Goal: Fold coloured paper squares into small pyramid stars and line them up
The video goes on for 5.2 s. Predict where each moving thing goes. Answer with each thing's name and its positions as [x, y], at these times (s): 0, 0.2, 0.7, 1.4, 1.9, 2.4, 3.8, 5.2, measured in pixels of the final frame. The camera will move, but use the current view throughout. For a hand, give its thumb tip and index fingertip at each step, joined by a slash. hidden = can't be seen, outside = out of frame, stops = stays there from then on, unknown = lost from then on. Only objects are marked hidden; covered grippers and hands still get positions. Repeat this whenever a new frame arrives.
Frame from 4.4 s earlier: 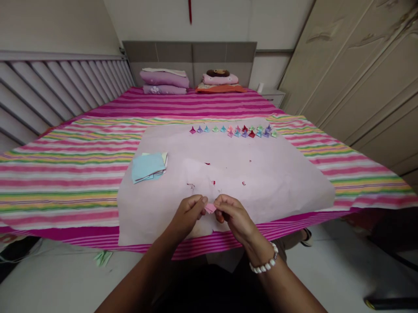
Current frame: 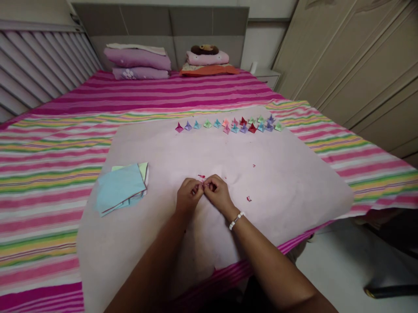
pink folded paper star: [202, 185] [202, 185] [201, 186] [201, 186] [201, 185] [202, 185] [200, 184] [213, 139]
left hand: [200, 186]/[203, 186] [197, 185]/[200, 185] [194, 182]/[195, 183] [195, 187]/[201, 185] [198, 187]/[201, 183] [200, 186]/[203, 184] [198, 187]/[200, 181] [195, 183]/[192, 172]
right hand: [205, 184]/[204, 187] [204, 185]/[204, 187] [204, 185]/[204, 187] [204, 186]/[204, 188] [207, 186]/[205, 187] [206, 184]/[203, 185] [208, 185]/[203, 185] [220, 145]/[215, 146]

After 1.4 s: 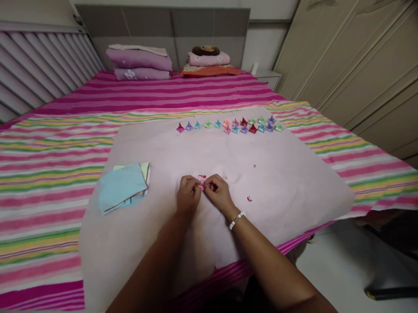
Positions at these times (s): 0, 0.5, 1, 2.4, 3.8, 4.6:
pink folded paper star: [202, 185] [202, 185] [203, 185] [201, 184] [214, 139] [214, 131]
left hand: [196, 186]/[201, 185] [198, 187]/[202, 182] [201, 186]/[204, 183] [198, 186]/[201, 181] [196, 182]/[193, 172] [196, 183]/[196, 175]
right hand: [205, 185]/[205, 187] [208, 186]/[206, 186] [207, 184]/[204, 184] [209, 185]/[204, 185] [221, 145]/[216, 146] [217, 133]/[217, 132]

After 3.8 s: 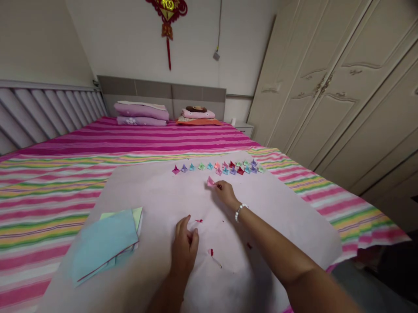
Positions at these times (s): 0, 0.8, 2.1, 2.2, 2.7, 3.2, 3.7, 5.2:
pink folded paper star: [210, 183] [209, 173] [212, 177] stops
left hand: [194, 229]/[191, 217] [194, 230]/[193, 220] [190, 233]/[193, 226] [179, 236]/[183, 228] [124, 248]/[118, 235] [126, 246]/[119, 233] [122, 243]/[119, 233] [125, 242]/[124, 233]
right hand: [216, 187]/[212, 187] [211, 175]/[211, 174] [198, 239]/[196, 227] [197, 240]/[196, 229] [197, 241]/[197, 233] stops

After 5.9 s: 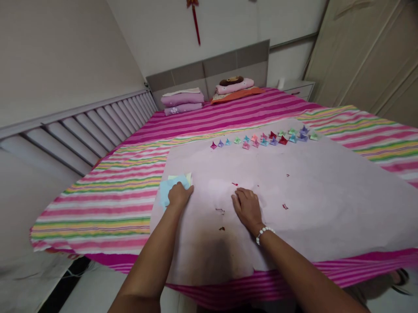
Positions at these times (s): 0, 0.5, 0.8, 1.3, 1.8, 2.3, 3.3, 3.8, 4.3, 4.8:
light blue paper square: [175, 188] [175, 187] [175, 185] [174, 185] [175, 186] [176, 187] [159, 180] [190, 193] [253, 249] [294, 291]
left hand: [192, 186]/[183, 187] [188, 185]/[182, 186] [184, 182]/[181, 191] [179, 184]/[177, 184] unknown
right hand: [233, 195]/[233, 194] [234, 195]/[233, 193] [234, 195]/[233, 194] [234, 195]/[234, 194] [234, 195]/[233, 194] [234, 195]/[233, 194] [234, 195]/[234, 193] [238, 192]/[235, 191] [238, 239]/[239, 204] [267, 237]/[262, 239]

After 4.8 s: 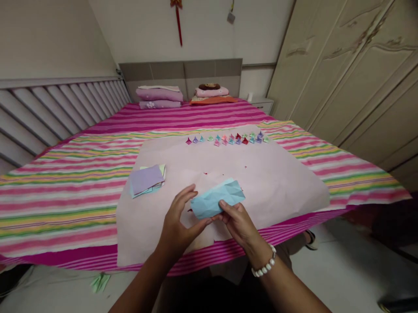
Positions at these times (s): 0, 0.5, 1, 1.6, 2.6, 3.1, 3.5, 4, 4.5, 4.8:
light blue paper square: [216, 199] [211, 200] [208, 202] [201, 208] [211, 207] [211, 209] [210, 208] [213, 204] stops
left hand: [207, 221]/[196, 195] [201, 207]/[199, 199] [190, 197]/[193, 193] [200, 208]/[185, 187] [207, 207]/[202, 196] [208, 209]/[208, 198] [213, 215]/[210, 197] [203, 205]/[197, 197] [191, 202]/[194, 196] [175, 195]/[195, 195]
right hand: [219, 201]/[217, 204] [224, 200]/[225, 203] [221, 206]/[223, 202] [221, 208]/[216, 202] [220, 204]/[215, 201] [219, 206]/[215, 196] [215, 207]/[212, 200] [221, 202]/[220, 193] [225, 202]/[224, 198] [224, 203]/[222, 202]

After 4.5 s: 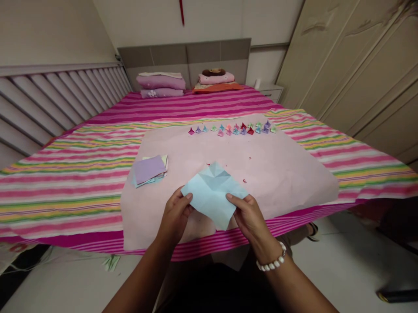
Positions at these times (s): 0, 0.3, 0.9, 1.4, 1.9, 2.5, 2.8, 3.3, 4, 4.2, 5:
light blue paper square: [215, 195] [215, 197] [211, 193] [209, 194] [200, 189] [204, 188] [207, 191] [217, 195] [221, 202] [226, 198] [240, 196]
left hand: [193, 193]/[195, 187] [176, 185]/[197, 186] [208, 199]/[208, 196] [205, 193]/[207, 191] [201, 187]/[204, 186] [212, 198]/[211, 193] [213, 199]/[210, 194] [213, 204]/[206, 189] [213, 196]/[212, 195] [220, 192]/[218, 191] [238, 190]/[242, 191]
right hand: [227, 193]/[226, 190] [226, 194]/[225, 193] [215, 205]/[217, 202] [216, 203]/[217, 197] [222, 207]/[217, 193] [217, 202]/[222, 200] [214, 203]/[218, 204] [216, 200]/[215, 193] [213, 196]/[219, 183] [219, 185]/[225, 190] [245, 188]/[243, 186]

